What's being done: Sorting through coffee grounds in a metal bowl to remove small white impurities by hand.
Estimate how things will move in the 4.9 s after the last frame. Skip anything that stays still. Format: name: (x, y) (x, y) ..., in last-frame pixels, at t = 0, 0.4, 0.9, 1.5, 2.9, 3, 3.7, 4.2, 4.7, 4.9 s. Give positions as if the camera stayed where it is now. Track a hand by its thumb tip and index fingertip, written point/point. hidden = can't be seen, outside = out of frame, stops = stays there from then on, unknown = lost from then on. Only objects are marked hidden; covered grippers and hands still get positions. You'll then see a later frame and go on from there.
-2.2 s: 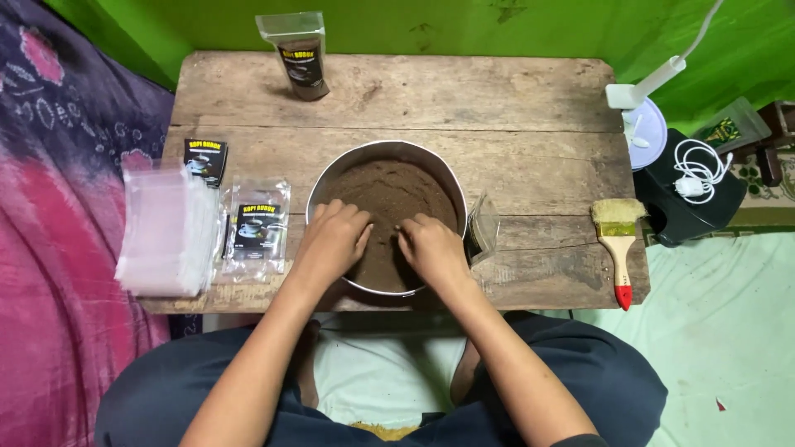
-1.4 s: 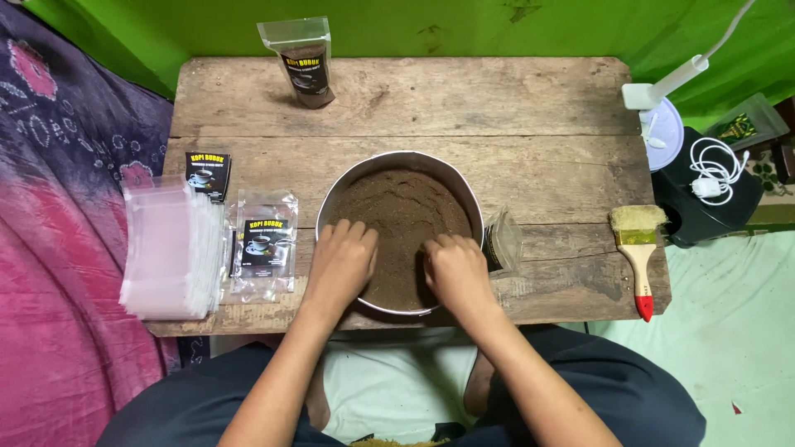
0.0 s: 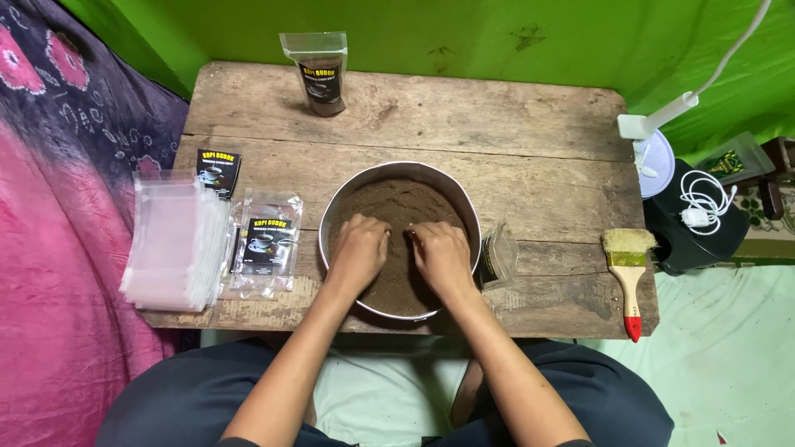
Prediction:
small metal spoon: (410, 232) hidden hidden hidden hidden hidden hidden hidden hidden (418, 252)
left hand: (382, 236)/(388, 233) (368, 248)/(364, 249) (369, 273)/(370, 280) (390, 278)/(387, 284) (394, 252)/(396, 252) (387, 241)/(388, 244) (384, 241)/(385, 241) (374, 229)/(375, 232) (370, 252)/(367, 260) (396, 264)/(395, 269)
right hand: (418, 241)/(411, 231) (425, 258)/(426, 247) (437, 262)/(435, 260) (425, 265)/(430, 267) (417, 246)/(423, 247) (420, 239)/(427, 241) (414, 233)/(420, 236) (428, 232)/(433, 227) (430, 253)/(439, 250) (419, 259)/(428, 260)

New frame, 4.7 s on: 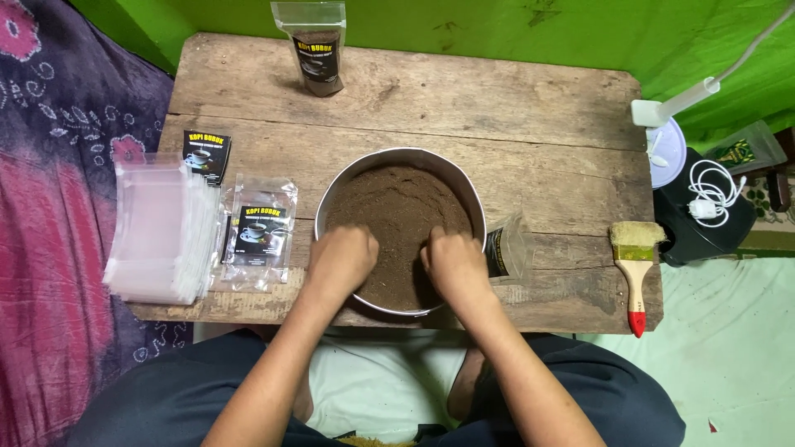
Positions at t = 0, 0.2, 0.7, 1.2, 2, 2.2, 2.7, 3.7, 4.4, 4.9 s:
small metal spoon: hidden hidden hidden hidden hidden hidden (363, 236) (371, 237) (377, 231) (445, 240)
small metal spoon: hidden (417, 248) (426, 238) (426, 230) (421, 222) (415, 225) (415, 236) (415, 251) stops
open clear coffee pouch: (504, 248) (504, 248) (504, 248) (504, 248) (504, 248) (504, 248) (504, 248) hidden (485, 240) (465, 247)
left hand: (367, 248)/(364, 256) (395, 262)/(393, 266) (381, 247)/(378, 250) (375, 232)/(375, 232) (383, 226)/(385, 227) (381, 224)/(389, 227) (361, 232)/(372, 233) (367, 233)/(376, 232) (364, 217)/(374, 222) (437, 233)/(448, 233)
right hand: (430, 249)/(439, 246) (418, 256)/(427, 257) (421, 247)/(428, 248) (424, 238)/(427, 241) (423, 225)/(428, 227) (418, 229)/(421, 230) (421, 242)/(417, 235) (445, 268)/(441, 244) (454, 284)/(490, 202) (440, 262)/(461, 230)

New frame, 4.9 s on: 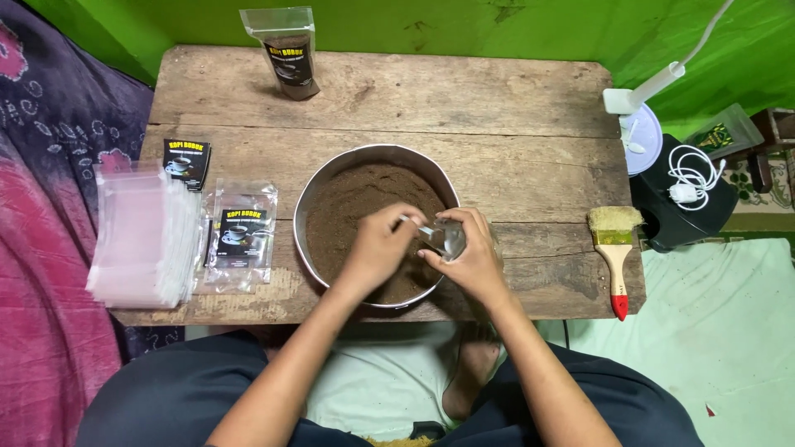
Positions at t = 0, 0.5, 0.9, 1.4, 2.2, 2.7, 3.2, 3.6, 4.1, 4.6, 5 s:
small metal spoon: (424, 230) (393, 214) hidden hidden hidden hidden hidden hidden hidden hidden hidden
small metal spoon: (396, 242) (396, 242) (396, 242) (392, 227) (386, 205) (399, 194) (399, 233) (390, 241) (404, 239) stops
open clear coffee pouch: (448, 238) (485, 226) (479, 231) (484, 237) stops
left hand: (415, 223)/(426, 222) (370, 208)/(385, 205) (363, 250)/(369, 242) (358, 251)/(362, 246) (350, 207)/(352, 200) (350, 210)/(353, 204) (342, 238)/(335, 242) (342, 247)/(336, 249) (366, 247)/(364, 258) (369, 242)/(365, 252) (371, 246)/(369, 250)
right hand: (423, 253)/(442, 220) (452, 245)/(501, 181) (447, 264)/(497, 186) (401, 269)/(393, 247) (393, 215)/(388, 205) (402, 213)/(397, 201) (408, 241)/(406, 232) (407, 244)/(398, 236) (413, 247)/(415, 242) (416, 249)/(422, 243) (408, 250)/(419, 249)

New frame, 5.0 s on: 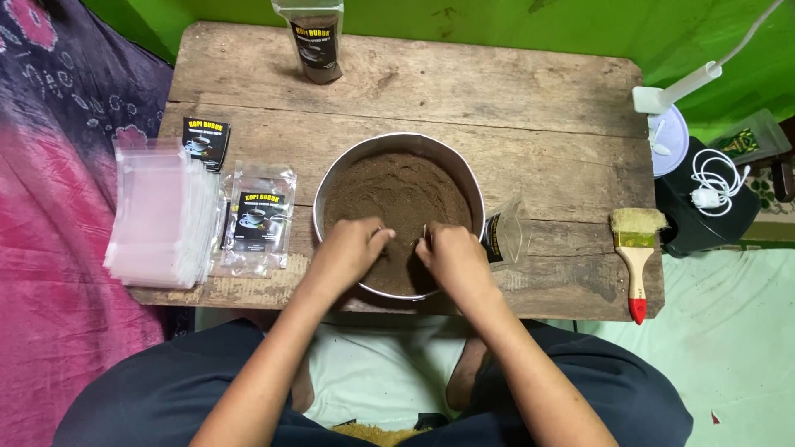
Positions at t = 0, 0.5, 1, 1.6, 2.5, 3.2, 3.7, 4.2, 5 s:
small metal spoon: hidden (369, 248) hidden hidden (376, 226) (363, 221) (354, 204) (417, 195) (482, 207)
small metal spoon: (425, 231) (425, 234) (415, 223) (422, 213) (410, 227) stops
left hand: (388, 239)/(384, 243) (380, 232)/(374, 242) (385, 233)/(383, 238) (379, 216)/(378, 220) (370, 225)/(380, 224) (356, 215)/(367, 217) (343, 194)/(355, 196) (408, 185)/(418, 188) (452, 202)/(465, 200)
right hand: (422, 245)/(433, 245) (423, 245)/(431, 250) (416, 232)/(420, 235) (427, 224)/(428, 218) (418, 237)/(412, 228) (418, 232)/(411, 225) (417, 242)/(411, 204) (481, 285)/(540, 181) (471, 233)/(498, 189)

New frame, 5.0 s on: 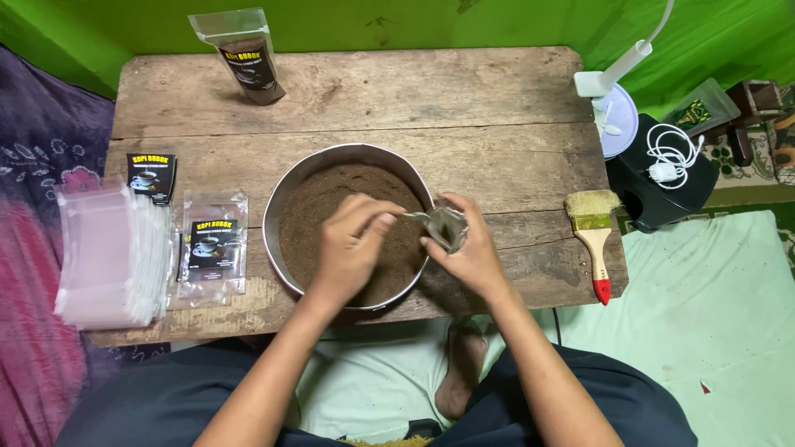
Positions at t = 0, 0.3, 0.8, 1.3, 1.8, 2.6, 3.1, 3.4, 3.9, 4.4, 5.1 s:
small metal spoon: (419, 217) (353, 232) hidden hidden hidden hidden (345, 270) hidden hidden hidden hidden
small metal spoon: (355, 248) (355, 248) (355, 248) (356, 240) (378, 229) (360, 235) (383, 246) (376, 233) (383, 243) (373, 253) (382, 245)
left hand: (388, 216)/(401, 213) (335, 225)/(346, 225) (335, 264)/(337, 257) (328, 227)/(327, 228) (335, 242)/(337, 248) (342, 260)/(337, 268) (340, 267)/(346, 270) (316, 236)/(314, 238) (323, 271)/(329, 276) (353, 280)/(355, 286) (324, 256)/(324, 263)
right hand: (421, 242)/(440, 196) (419, 259)/(463, 185) (418, 271)/(424, 243) (359, 247)/(360, 240) (392, 233)/(387, 231) (368, 247)/(369, 237) (381, 252)/(395, 258) (376, 237)/(381, 238) (387, 246)/(393, 248) (372, 262)/(376, 264) (382, 253)/(388, 254)

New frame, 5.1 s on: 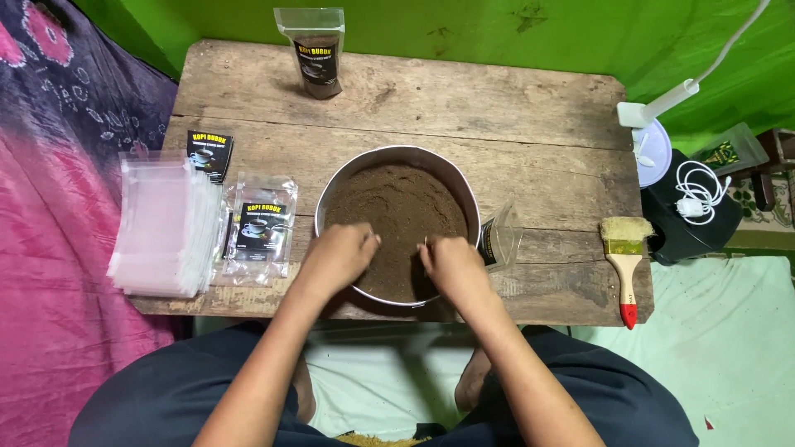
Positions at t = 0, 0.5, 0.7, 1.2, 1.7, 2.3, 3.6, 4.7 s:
small metal spoon: hidden (379, 286) (384, 257) (375, 240) (380, 237) (386, 233) (366, 224) (451, 199)
small metal spoon: (425, 242) (416, 251) (419, 227) (422, 226) (420, 240) (417, 226) (413, 237) hidden
open clear coffee pouch: (499, 238) (499, 238) (499, 238) (499, 238) (499, 238) (499, 238) (499, 238) (481, 232)
left hand: (374, 245)/(370, 252) (383, 268)/(381, 276) (385, 243)/(387, 250) (373, 226)/(372, 231) (372, 228)/(370, 236) (382, 232)/(390, 232) (357, 221)/(367, 222) (442, 183)/(451, 188)
right hand: (425, 250)/(428, 252) (416, 261)/(420, 266) (416, 233)/(420, 237) (420, 233)/(431, 242) (419, 237)/(424, 240) (417, 231)/(414, 227) (414, 240)/(414, 226) (456, 242)/(481, 208)

